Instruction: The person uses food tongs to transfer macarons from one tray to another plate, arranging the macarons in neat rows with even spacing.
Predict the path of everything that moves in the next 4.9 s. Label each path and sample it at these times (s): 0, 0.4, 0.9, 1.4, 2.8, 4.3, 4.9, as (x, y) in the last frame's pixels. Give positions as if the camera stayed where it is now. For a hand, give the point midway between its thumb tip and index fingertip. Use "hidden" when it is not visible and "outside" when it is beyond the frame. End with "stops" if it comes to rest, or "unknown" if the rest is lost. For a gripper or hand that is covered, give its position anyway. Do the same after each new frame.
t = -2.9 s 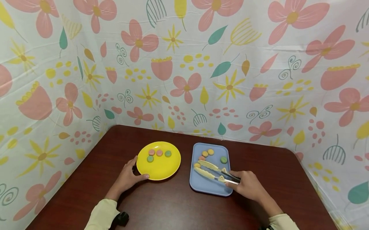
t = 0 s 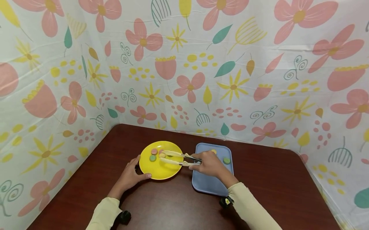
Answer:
cream-tipped food tongs: (180, 158) (179, 160) (178, 161) (183, 156) (243, 165) stops
right hand: (195, 162) (193, 163) (192, 164) (199, 160) (257, 170) (260, 173) (258, 173)

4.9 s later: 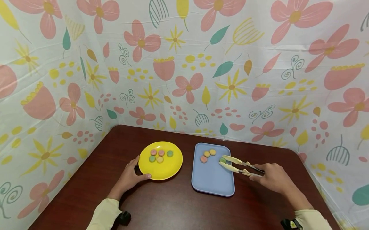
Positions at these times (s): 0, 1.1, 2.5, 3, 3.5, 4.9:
cream-tipped food tongs: (242, 167) (229, 155) (191, 159) (188, 161) (187, 161) (223, 161)
green macaron: (223, 160) (209, 146) (172, 155) (170, 158) stops
right hand: (257, 173) (244, 160) (206, 163) (201, 165) (200, 164) (239, 167)

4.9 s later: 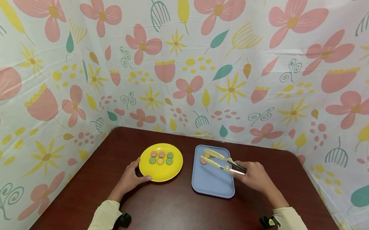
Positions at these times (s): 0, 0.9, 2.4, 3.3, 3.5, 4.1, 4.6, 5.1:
cream-tipped food tongs: (223, 163) (223, 169) (213, 160) (186, 158) (180, 159) (171, 164) stops
pink macaron: (204, 162) (204, 161) (194, 152) (166, 152) (162, 153) (153, 162) (151, 165) (151, 168)
right hand: (238, 168) (238, 175) (228, 166) (200, 162) (195, 163) (185, 168) stops

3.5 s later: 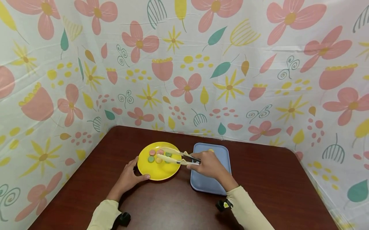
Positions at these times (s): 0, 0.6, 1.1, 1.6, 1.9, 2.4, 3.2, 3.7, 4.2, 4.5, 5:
cream-tipped food tongs: (179, 157) (169, 163) (168, 166) (169, 166) (175, 162) (196, 156) (225, 158) stops
pink macaron: (160, 152) (151, 160) (150, 164) (150, 167) stops
right hand: (194, 161) (184, 166) (182, 170) (184, 168) (190, 166) (210, 160) (239, 164) stops

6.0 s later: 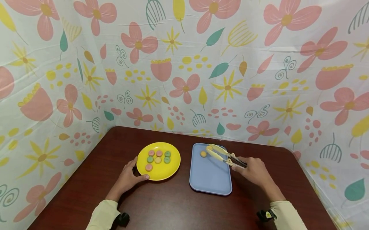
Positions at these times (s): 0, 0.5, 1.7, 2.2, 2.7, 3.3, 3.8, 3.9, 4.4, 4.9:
cream-tipped food tongs: (226, 157) (218, 156) (179, 166) (175, 169) (176, 168) (199, 158) (217, 158) (218, 158) (219, 159) (219, 161)
yellow macaron: (209, 148) (199, 146) (161, 162) (158, 166) stops
right hand: (240, 163) (232, 161) (194, 170) (189, 173) (193, 172) (214, 163) (232, 162) (233, 163) (234, 165) (233, 166)

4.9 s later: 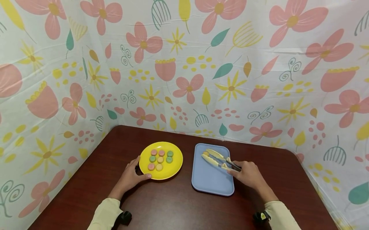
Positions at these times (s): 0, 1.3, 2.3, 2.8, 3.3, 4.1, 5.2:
cream-tipped food tongs: (221, 162) (217, 157) (192, 166) (188, 169) (186, 170) (207, 167) hidden
yellow macaron: (206, 154) (200, 148) (173, 160) (170, 164) (169, 166) stops
right hand: (236, 167) (232, 163) (207, 170) (202, 173) (201, 174) (221, 173) unknown

